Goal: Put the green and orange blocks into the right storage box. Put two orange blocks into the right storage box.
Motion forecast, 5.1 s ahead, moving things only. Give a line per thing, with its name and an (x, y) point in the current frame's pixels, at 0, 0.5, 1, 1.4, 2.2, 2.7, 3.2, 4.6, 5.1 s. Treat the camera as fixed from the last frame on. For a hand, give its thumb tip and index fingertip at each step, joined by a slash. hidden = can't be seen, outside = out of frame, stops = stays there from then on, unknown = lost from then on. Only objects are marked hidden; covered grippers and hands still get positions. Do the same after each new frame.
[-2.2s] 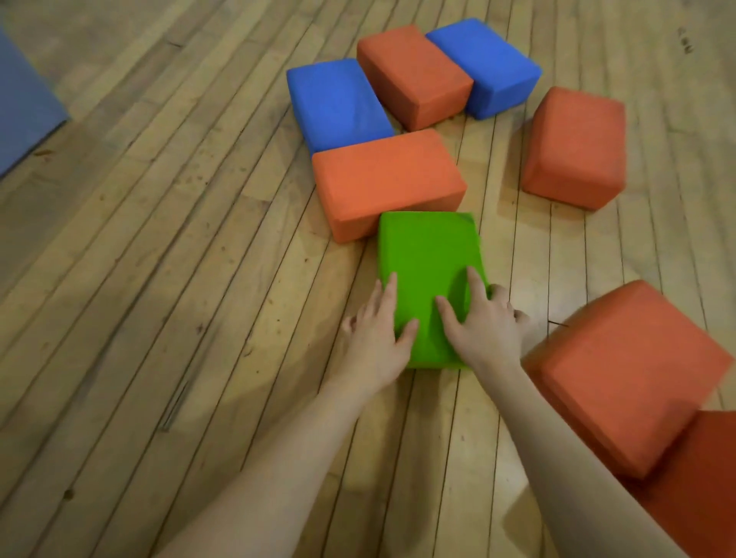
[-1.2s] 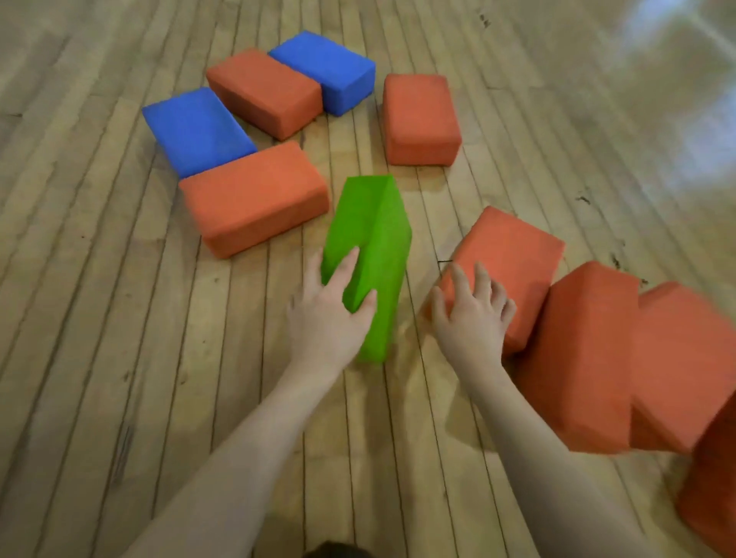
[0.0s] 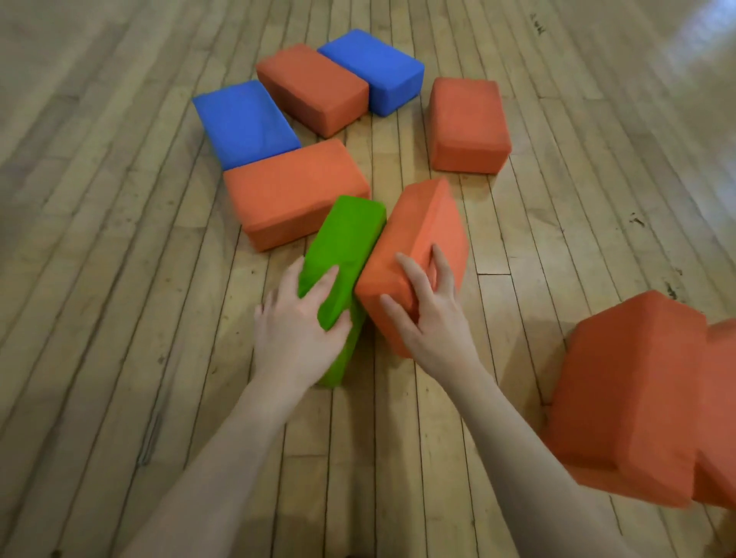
green foam block: (342, 276) (353, 280) (21, 179) outside outside stops
orange foam block: (414, 262) (424, 267) (152, 157) outside outside stops
orange foam block: (296, 192) (296, 192) (296, 192) (296, 192) (296, 192) (296, 192) (305, 193) (511, 236) (484, 235)
orange foam block: (627, 397) (627, 397) (627, 397) (627, 397) (627, 397) (627, 397) (627, 397) (627, 397) (576, 334)
left hand: (348, 311)/(335, 263) (349, 344)/(337, 281) outside unknown
right hand: (382, 297)/(396, 253) (375, 310)/(413, 264) outside unknown

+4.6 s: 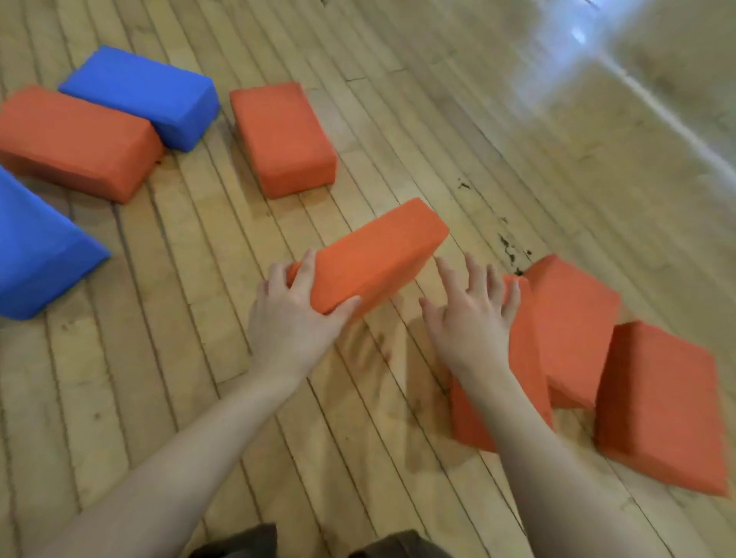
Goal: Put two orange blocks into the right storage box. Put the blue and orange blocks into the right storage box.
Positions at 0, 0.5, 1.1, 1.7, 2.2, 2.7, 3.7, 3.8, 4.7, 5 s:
orange foam block: (368, 260) (345, 263) outside hidden hidden hidden hidden hidden hidden hidden
orange foam block: (506, 366) (454, 334) outside hidden hidden hidden hidden hidden hidden hidden
blue foam block: (40, 247) (40, 247) (40, 247) (40, 247) (40, 247) (40, 247) outside outside outside outside
orange foam block: (78, 143) (78, 143) (78, 143) (78, 143) (78, 143) (78, 143) (78, 143) (78, 143) (33, 167) (31, 167)
left hand: (358, 290)/(308, 240) (343, 296)/(297, 244) unknown
right hand: (427, 295)/(445, 257) (432, 301)/(440, 258) outside unknown

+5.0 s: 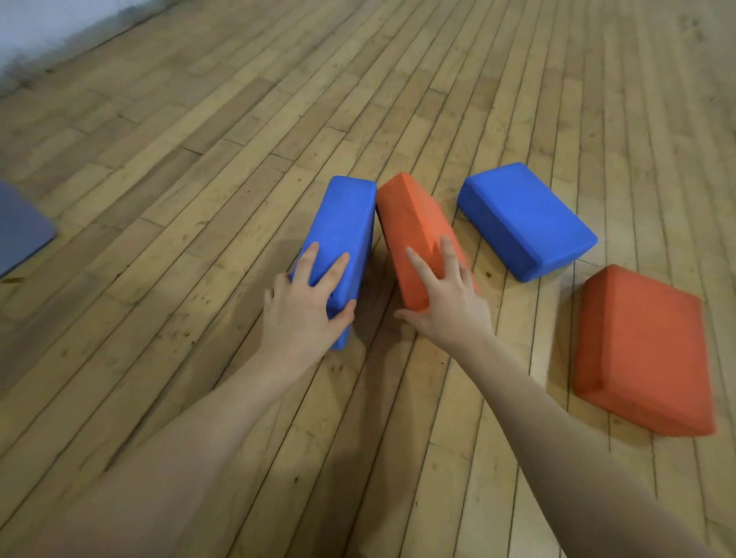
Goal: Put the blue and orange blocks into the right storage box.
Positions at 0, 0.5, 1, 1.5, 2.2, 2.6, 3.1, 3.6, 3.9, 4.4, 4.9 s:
blue foam block: (342, 251) (61, 173) outside outside stops
orange foam block: (421, 242) (231, 165) outside outside stops
blue foam block: (527, 220) (527, 220) (527, 220) (527, 220) (527, 220) (527, 220) (530, 211) (533, 202) (528, 203) (544, 258) (567, 257)
orange foam block: (643, 350) (643, 350) (643, 350) (643, 350) (643, 350) (643, 350) (643, 350) (643, 350) (643, 350) (643, 350) (639, 325)
left hand: (351, 301)/(343, 258) (68, 239)/(36, 185) unknown
right hand: (398, 309)/(412, 245) (168, 245)/(189, 190) outside outside (466, 218)/(465, 211) (593, 274)/(595, 261) (518, 261)/(542, 230) (568, 223)/(563, 217) (609, 215)/(603, 200) (591, 326)/(630, 302) (666, 315)/(669, 280)

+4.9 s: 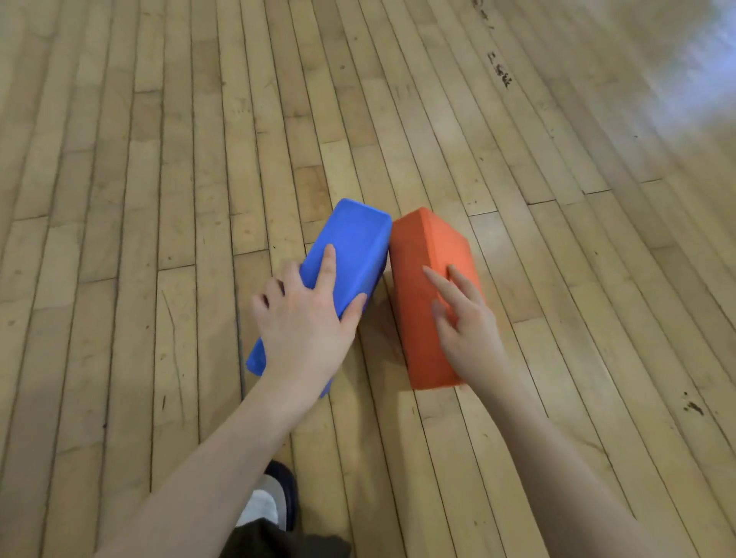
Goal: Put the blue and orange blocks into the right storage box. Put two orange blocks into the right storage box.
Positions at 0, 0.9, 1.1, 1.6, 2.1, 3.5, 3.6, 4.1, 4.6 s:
blue foam block: (328, 285) outside outside hidden hidden hidden hidden hidden hidden
orange foam block: (435, 297) (58, 263) hidden hidden hidden hidden hidden hidden hidden
left hand: (355, 295)/(321, 250) outside unknown
right hand: (436, 300)/(423, 263) (28, 363)/(28, 239) outside unknown

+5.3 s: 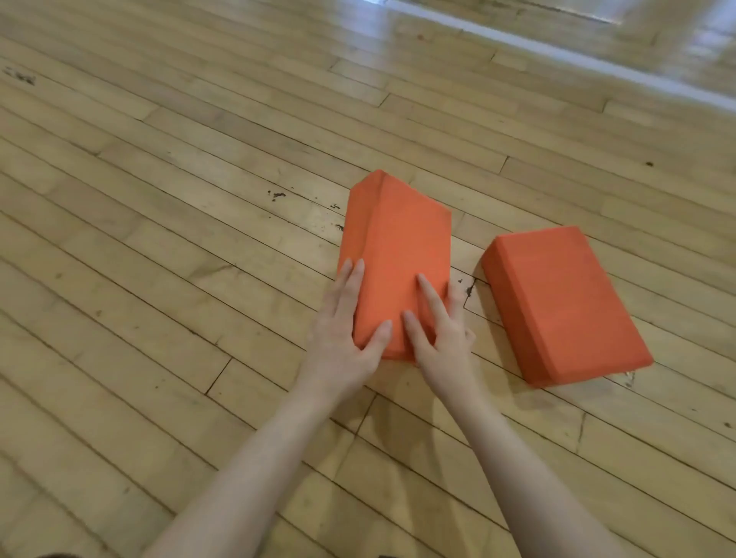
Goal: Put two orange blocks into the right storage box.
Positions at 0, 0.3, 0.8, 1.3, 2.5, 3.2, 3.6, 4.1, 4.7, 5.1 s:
orange foam block: (397, 265) (386, 247) (441, 253) (356, 268) hidden hidden hidden hidden hidden hidden
orange foam block: (566, 305) (566, 305) (548, 299) (442, 289) hidden hidden hidden hidden hidden hidden
left hand: (393, 319)/(360, 256) (398, 299)/(373, 237) (455, 312)/(443, 273) (383, 314)/(366, 278) unknown
right hand: (404, 310)/(416, 272) (454, 306)/(457, 280) (518, 314)/(540, 280) (439, 313)/(455, 266) unknown

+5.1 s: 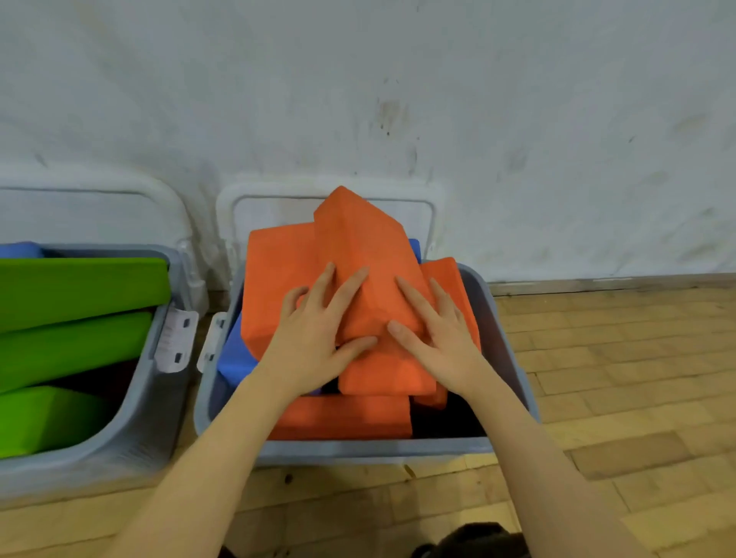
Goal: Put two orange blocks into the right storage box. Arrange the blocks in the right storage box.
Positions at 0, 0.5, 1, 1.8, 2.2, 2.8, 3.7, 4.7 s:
orange foam block: (279, 282) (279, 282) (279, 282) (279, 282) (279, 281) (295, 291) (363, 293) (367, 290)
orange foam block: (370, 267) (274, 248) (147, 325) (140, 202) (177, 182) (174, 207) (233, 243) (248, 249)
left hand: (377, 334)/(361, 265) (288, 337)/(234, 249) (179, 423)/(135, 380) (171, 268)/(134, 220) (199, 236)/(171, 207) (207, 258)/(178, 235) (260, 285)/(232, 259) (228, 243)/(213, 222)
right hand: (385, 323)/(395, 275) (302, 320)/(309, 265) (194, 400)/(193, 355) (181, 251)/(201, 203) (233, 255)/(276, 202) (279, 285)/(328, 243) (313, 270)/(323, 236) (235, 279)/(262, 250)

